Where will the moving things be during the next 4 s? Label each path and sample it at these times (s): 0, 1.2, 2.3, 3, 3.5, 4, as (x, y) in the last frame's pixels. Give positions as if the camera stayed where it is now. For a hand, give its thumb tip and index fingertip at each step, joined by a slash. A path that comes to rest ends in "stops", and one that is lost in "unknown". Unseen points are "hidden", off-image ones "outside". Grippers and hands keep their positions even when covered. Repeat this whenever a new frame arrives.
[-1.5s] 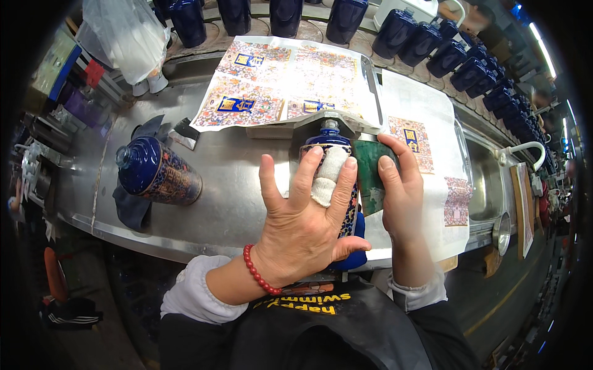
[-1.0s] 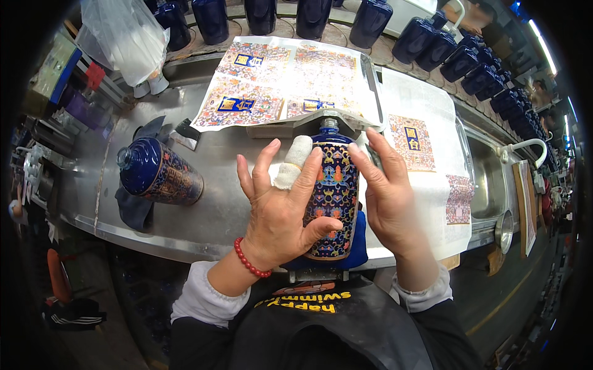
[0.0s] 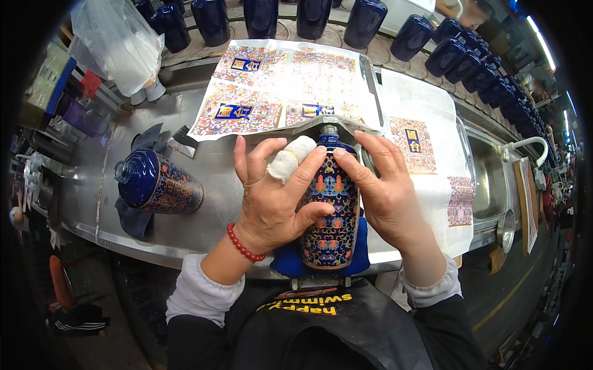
green plastic scraper: (367, 159) hidden hidden (370, 198) stops
left hand: (337, 213)/(319, 152) (331, 202)/(316, 149) (343, 224)/(324, 153) (336, 252)/(313, 175) (343, 261)/(314, 171) (338, 266)/(335, 184)
right hand: (364, 179)/(337, 152) (374, 180)/(358, 149) (377, 177)/(365, 143) (374, 195)/(374, 176) (374, 186)/(372, 172) (370, 189)/(371, 173)

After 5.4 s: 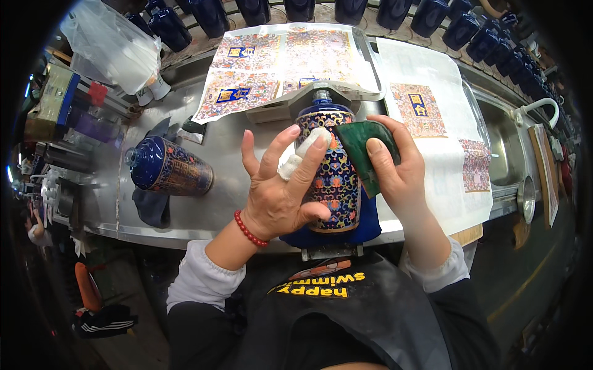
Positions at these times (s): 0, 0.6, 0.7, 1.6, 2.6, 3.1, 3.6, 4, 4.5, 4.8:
green plastic scraper: (364, 152) (364, 147) (367, 145) (376, 174) (362, 187) (369, 186) (342, 181) (372, 230) (379, 220) (380, 219)
left hand: (335, 217)/(318, 138) (337, 264)/(336, 204) (326, 256)/(318, 193) (328, 238)/(315, 175) (325, 255)/(289, 171) (341, 258)/(299, 183) (335, 252)/(294, 192) (335, 259)/(322, 218) (329, 257)/(321, 224) (331, 258)/(323, 225)
right hand: (370, 142)/(369, 119) (368, 140)/(367, 123) (364, 150)/(368, 128) (376, 176)/(377, 161) (370, 177)/(363, 147) (377, 173)/(371, 147) (360, 192)/(350, 177) (378, 238)/(373, 222) (379, 224)/(380, 209) (380, 223)/(382, 208)

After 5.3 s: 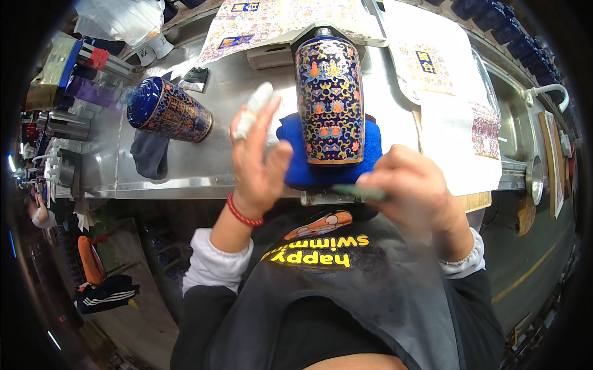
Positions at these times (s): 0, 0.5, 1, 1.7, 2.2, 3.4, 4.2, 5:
blue bottle with ornate floral pattern: (331, 99) (327, 99) (307, 112) (289, 121) (289, 121) (288, 122) (299, 126) (308, 131)
green plastic scraper: (360, 192) hidden hidden (383, 172) (379, 167) (353, 143) (348, 194) (374, 108)
left hand: (292, 143)/(274, 94) (314, 25)/(329, 39) (258, 40)/(270, 45) (206, 73)/(228, 69) (208, 73)/(229, 70) (228, 73)/(240, 70) (241, 72)/(251, 70) (263, 71)/(263, 70)
right hand: (372, 203)/(366, 186) (354, 166)/(363, 119) (362, 162)/(374, 126) (363, 185)/(359, 171) (361, 181)/(356, 166) (355, 156)/(358, 138) (360, 191)/(350, 183) (370, 120)/(372, 97)

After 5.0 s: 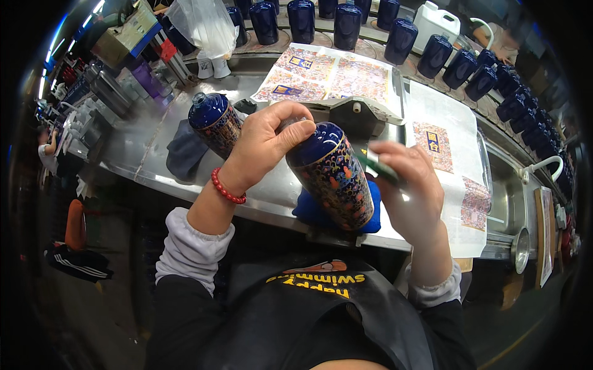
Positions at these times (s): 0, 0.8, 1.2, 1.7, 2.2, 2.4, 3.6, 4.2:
blue bottle with ornate floral pattern: (331, 176) (330, 173) (330, 173) (329, 168) (348, 171) (351, 168) (352, 152) (352, 152)
green plastic scraper: (380, 167) (368, 148) (368, 141) hidden hidden hidden (417, 146) (387, 127)
left hand: (313, 125)/(310, 123) (314, 121)/(314, 123) (315, 122)/(314, 121) (313, 113)/(318, 117) (350, 109)/(351, 125) (355, 104)/(356, 122) (338, 116)/(350, 113) (334, 132)/(351, 119)
right hand: (376, 176)/(380, 158) (355, 169)/(331, 151) (355, 163)/(332, 147) (368, 202)/(377, 158) (352, 231)/(377, 182) (351, 228)/(378, 179) (417, 156)/(421, 123) (394, 146)/(374, 124)

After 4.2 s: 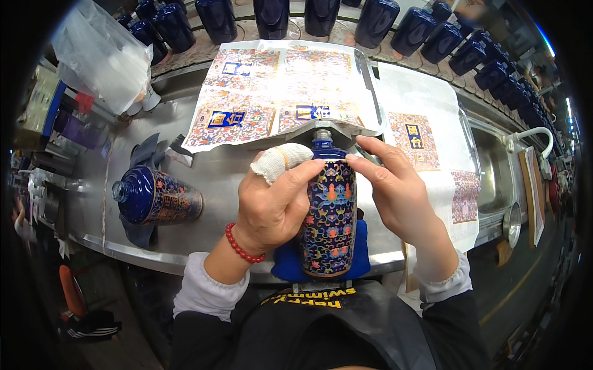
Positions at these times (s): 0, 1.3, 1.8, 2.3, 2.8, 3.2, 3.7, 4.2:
green plastic scraper: (367, 155) hidden hidden hidden (357, 141) (359, 150) (352, 147) (349, 145)
left hand: (297, 181)/(319, 163) (314, 234)/(292, 179) (303, 177)/(319, 154) (304, 177)/(315, 154) (310, 184)/(314, 158) (310, 193)/(310, 162) stops
right hand: (377, 176)/(349, 158) (374, 162)/(352, 139) (376, 162)/(354, 142) (375, 160)/(353, 142) (371, 163)/(346, 145) (356, 173)/(333, 155) (352, 169)/(333, 157) (352, 167)/(330, 156)

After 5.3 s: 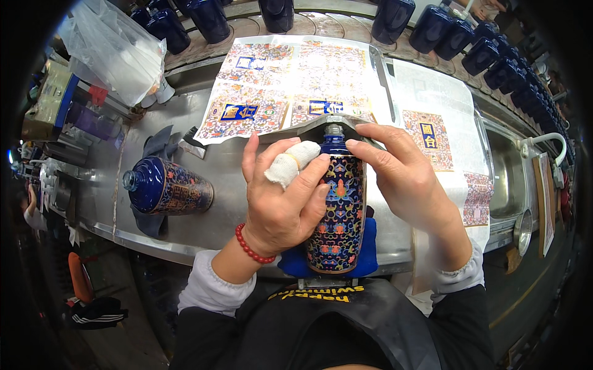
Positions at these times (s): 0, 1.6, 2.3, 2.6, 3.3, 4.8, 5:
green plastic scraper: (372, 143) (375, 137) hidden hidden hidden hidden (408, 140)
left hand: (322, 186)/(325, 156) (313, 170)/(321, 154) (320, 178)/(327, 155) (319, 177)/(329, 157) (318, 148)/(317, 147) (316, 164)/(325, 149) (306, 168)/(315, 146)
right hand: (381, 163)/(354, 144) (388, 151)/(364, 120) (388, 154)/(363, 126) (389, 156)/(364, 128) (381, 159)/(362, 136) (389, 161)/(370, 137) (413, 148)/(405, 117)

